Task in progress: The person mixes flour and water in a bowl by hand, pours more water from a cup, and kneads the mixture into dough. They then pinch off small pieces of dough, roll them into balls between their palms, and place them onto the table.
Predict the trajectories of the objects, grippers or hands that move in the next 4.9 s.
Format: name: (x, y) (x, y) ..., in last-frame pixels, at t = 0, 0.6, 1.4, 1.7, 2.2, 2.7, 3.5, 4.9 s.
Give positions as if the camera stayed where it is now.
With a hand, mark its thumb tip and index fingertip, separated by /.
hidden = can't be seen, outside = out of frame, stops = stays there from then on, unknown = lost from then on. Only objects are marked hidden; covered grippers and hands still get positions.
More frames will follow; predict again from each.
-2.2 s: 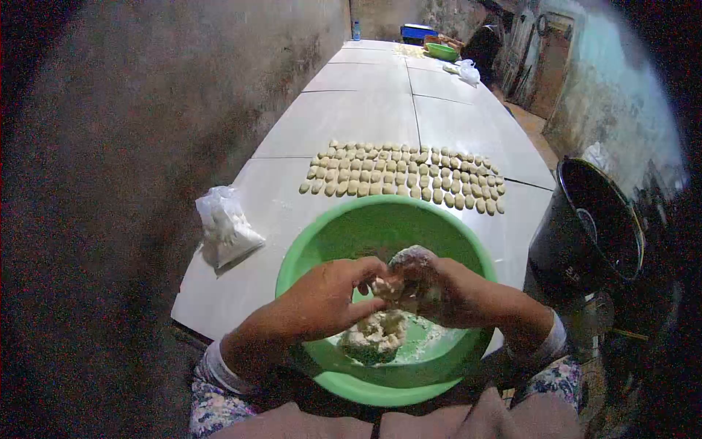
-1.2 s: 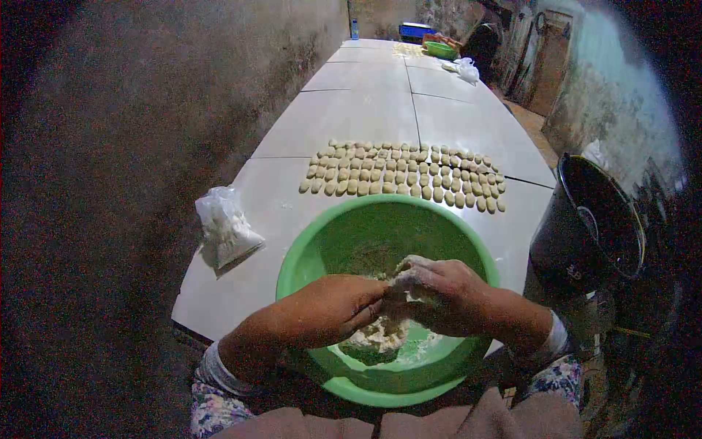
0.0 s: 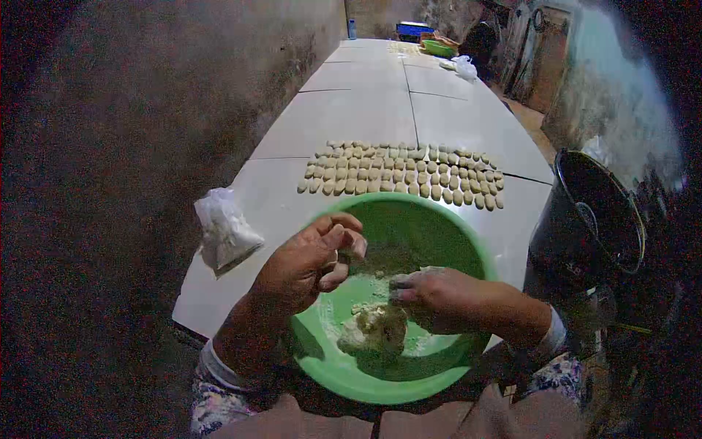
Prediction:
small oval dough piece: hidden hidden hidden hidden hidden (383, 263) (395, 228) (394, 232)
left hand: (337, 213)/(351, 234) (335, 237)/(334, 193) (324, 232)/(399, 235) (327, 237)/(390, 200) (308, 221)/(382, 197) (332, 215)/(407, 238) (408, 245)/(414, 225) (395, 235)/(388, 263)
right hand: (405, 308)/(399, 301) (415, 306)/(403, 301) (392, 238)/(386, 198) (452, 301)/(391, 181) (340, 262)/(370, 186) (410, 190)/(416, 196) (415, 234)/(408, 226) (404, 231)/(401, 225)

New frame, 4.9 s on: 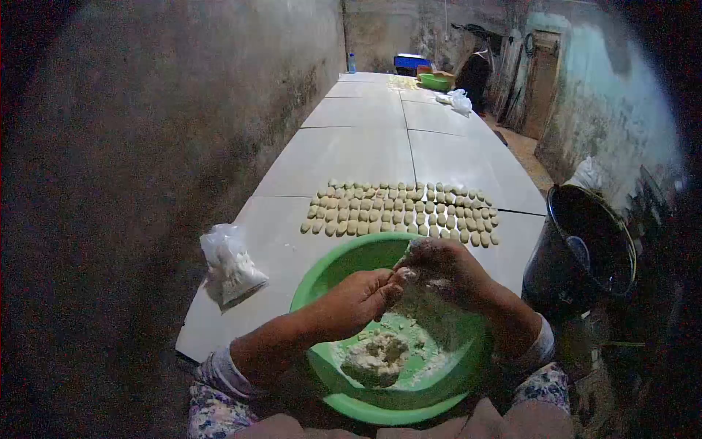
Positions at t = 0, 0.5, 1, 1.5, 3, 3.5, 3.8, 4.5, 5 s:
small oval dough piece: (399, 274) (396, 282) (398, 276) hidden (396, 283) (404, 280) (400, 277) (403, 271) (470, 230)
left hand: (401, 278)/(394, 300) (399, 287)/(396, 294) (397, 275)/(391, 296) (401, 348)/(402, 337) (400, 295)/(395, 310) (403, 301)/(406, 311) (403, 292)/(404, 303) (396, 280)/(399, 300) (388, 271)/(388, 279)
right hand: (407, 273)/(405, 268) (401, 269)/(401, 283) (404, 270)/(400, 262) (433, 262)/(424, 254) (396, 281)/(393, 291) (411, 259)/(401, 284) (403, 271)/(400, 284) (405, 267)/(402, 269) (429, 250)/(424, 237)

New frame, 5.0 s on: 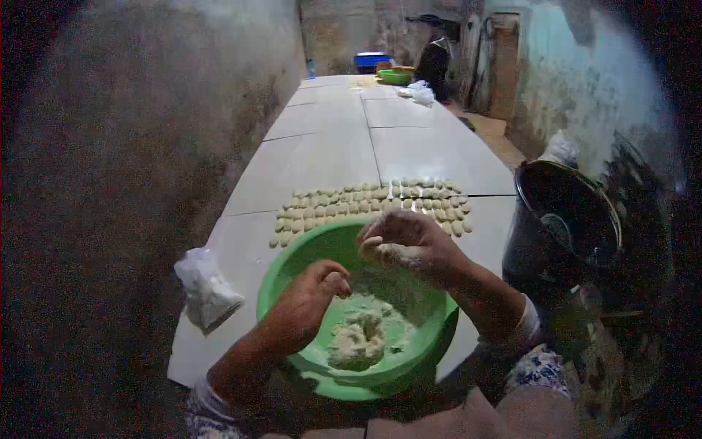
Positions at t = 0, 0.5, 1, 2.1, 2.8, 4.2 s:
green plastic mixing bowl: (358, 307) (364, 311) (372, 319) (371, 316) (363, 317) (363, 317)
large lump of dough: (356, 341) (356, 341) (356, 341) (339, 344) (337, 329) (337, 340)
small oval dough piece: (430, 221) (463, 196) (465, 217) hidden hidden hidden
left hand: (341, 274)/(346, 281) (277, 289)/(281, 250) (294, 288)/(306, 259) (302, 295)/(313, 267) (350, 330)/(359, 328) (340, 343)/(351, 343)
right hand: (378, 249)/(373, 236) (458, 191)/(463, 186) (467, 203)/(469, 198) (372, 345)/(361, 338) (355, 331)/(350, 316) (365, 334)/(341, 331)

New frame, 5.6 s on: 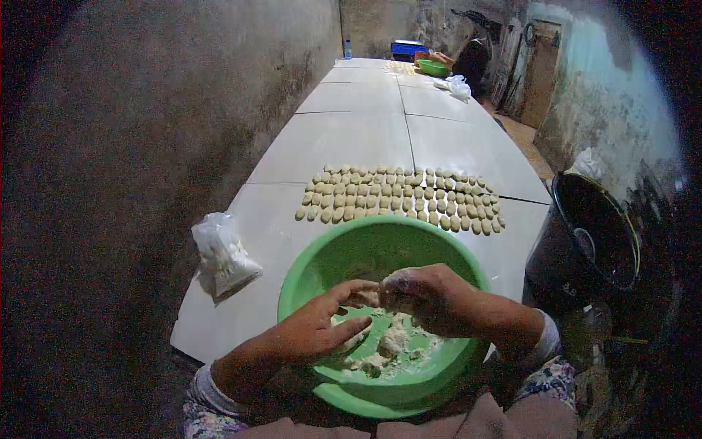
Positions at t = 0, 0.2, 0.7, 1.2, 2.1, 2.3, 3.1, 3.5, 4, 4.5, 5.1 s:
small dough piece: hidden hidden (365, 315) hidden hidden hidden hidden hidden (378, 267) hidden hidden
left hand: (365, 319)/(372, 282) (368, 325)/(380, 298) (363, 320)/(384, 319) (369, 331)/(385, 332) (322, 285)/(311, 323) (310, 278)/(331, 314) (320, 273)/(318, 227) (373, 267)/(398, 230) (358, 230)/(395, 185) (319, 212)/(388, 176) (317, 225)/(367, 180)
right hand: (397, 299)/(386, 293) (391, 284)/(382, 288) (382, 315)/(371, 299) (390, 338)/(369, 312) (402, 336)/(384, 326) (396, 332)/(387, 323) (394, 337)/(388, 330) (385, 272)/(373, 208) (354, 263)/(371, 191) (363, 240)/(370, 170) (332, 255)/(361, 193)

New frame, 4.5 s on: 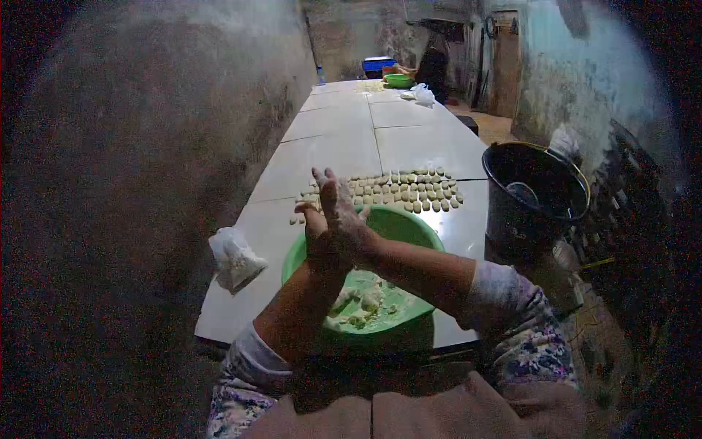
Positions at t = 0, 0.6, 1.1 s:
left hand: (294, 189)/(325, 163) (294, 196)/(323, 172) (295, 204)/(337, 191)
right hand: (314, 194)/(321, 165) (306, 217)/(320, 181) (307, 218)/(319, 165)

